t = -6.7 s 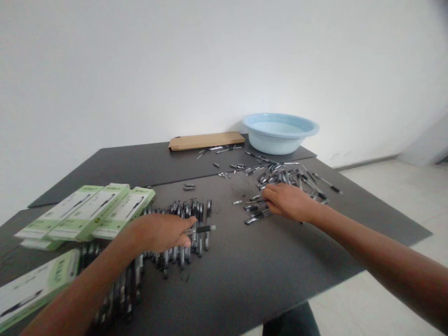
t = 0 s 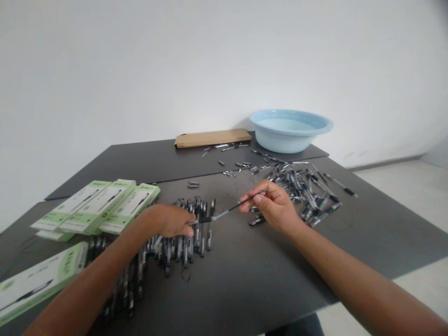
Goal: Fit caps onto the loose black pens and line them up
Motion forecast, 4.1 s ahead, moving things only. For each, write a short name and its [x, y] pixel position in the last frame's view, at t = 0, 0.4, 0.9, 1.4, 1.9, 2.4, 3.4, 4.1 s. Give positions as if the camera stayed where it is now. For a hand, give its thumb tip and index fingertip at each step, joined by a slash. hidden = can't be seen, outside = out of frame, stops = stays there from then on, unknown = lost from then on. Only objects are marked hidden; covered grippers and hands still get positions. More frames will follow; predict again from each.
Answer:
thin black ink refill: [237, 205] [237, 205] [237, 208] [235, 210] [235, 212] [233, 214] [232, 211] [230, 211]
right hand: [255, 198]/[253, 196] [254, 200]/[253, 197] [249, 206]/[248, 206] [246, 210]/[245, 207] [244, 213]/[244, 212] [242, 216]/[242, 214] [249, 215]/[244, 199] [248, 212]/[246, 210]

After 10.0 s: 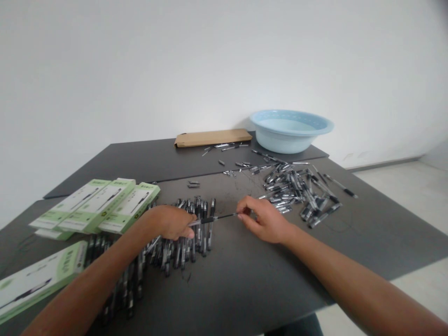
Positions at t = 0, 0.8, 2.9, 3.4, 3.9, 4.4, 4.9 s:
right hand: [242, 218]/[241, 216] [240, 220]/[240, 217] [237, 224]/[234, 219] stops

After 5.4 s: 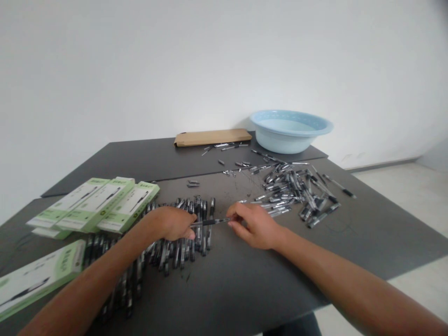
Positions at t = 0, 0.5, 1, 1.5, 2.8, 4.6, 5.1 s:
left hand: [191, 236]/[194, 223] [191, 237]/[194, 223] [191, 236]/[193, 225] [192, 236]/[195, 223] [192, 236]/[194, 223] [190, 243]/[187, 237] [190, 241]/[184, 243]
right hand: [233, 226]/[230, 222] [230, 227]/[227, 221] [228, 229]/[225, 221] [226, 227]/[225, 224] [227, 224]/[223, 210] [236, 180]/[237, 175] [245, 178]/[242, 178]

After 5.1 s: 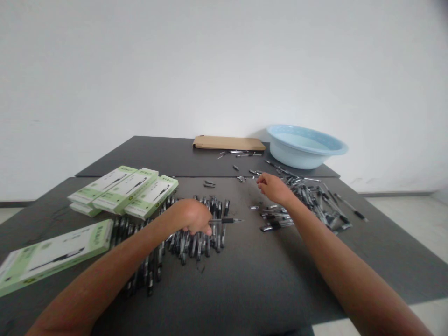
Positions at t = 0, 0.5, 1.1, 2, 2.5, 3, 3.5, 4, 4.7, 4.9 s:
clear pen barrel with black grip: [218, 220] [215, 216] [212, 211] stops
small silver pen tip cone: [258, 182] [245, 200] [241, 204] [237, 206] [233, 208] stops
left hand: [210, 235]/[202, 236] [208, 228]/[203, 232] [205, 222]/[198, 226] [204, 221]/[198, 224] [205, 223]/[201, 224] [204, 224]/[200, 226] [206, 225]/[203, 225] [204, 224]/[200, 225] [205, 224]/[201, 226] [207, 225]/[203, 223]
right hand: [261, 184]/[257, 184] [243, 201]/[243, 199] [240, 206]/[241, 203] [238, 208]/[241, 208] [234, 212]/[235, 210] [232, 214]/[234, 210] [231, 214]/[232, 215] [238, 218]/[236, 203] [235, 220]/[233, 206] [247, 210]/[249, 186]

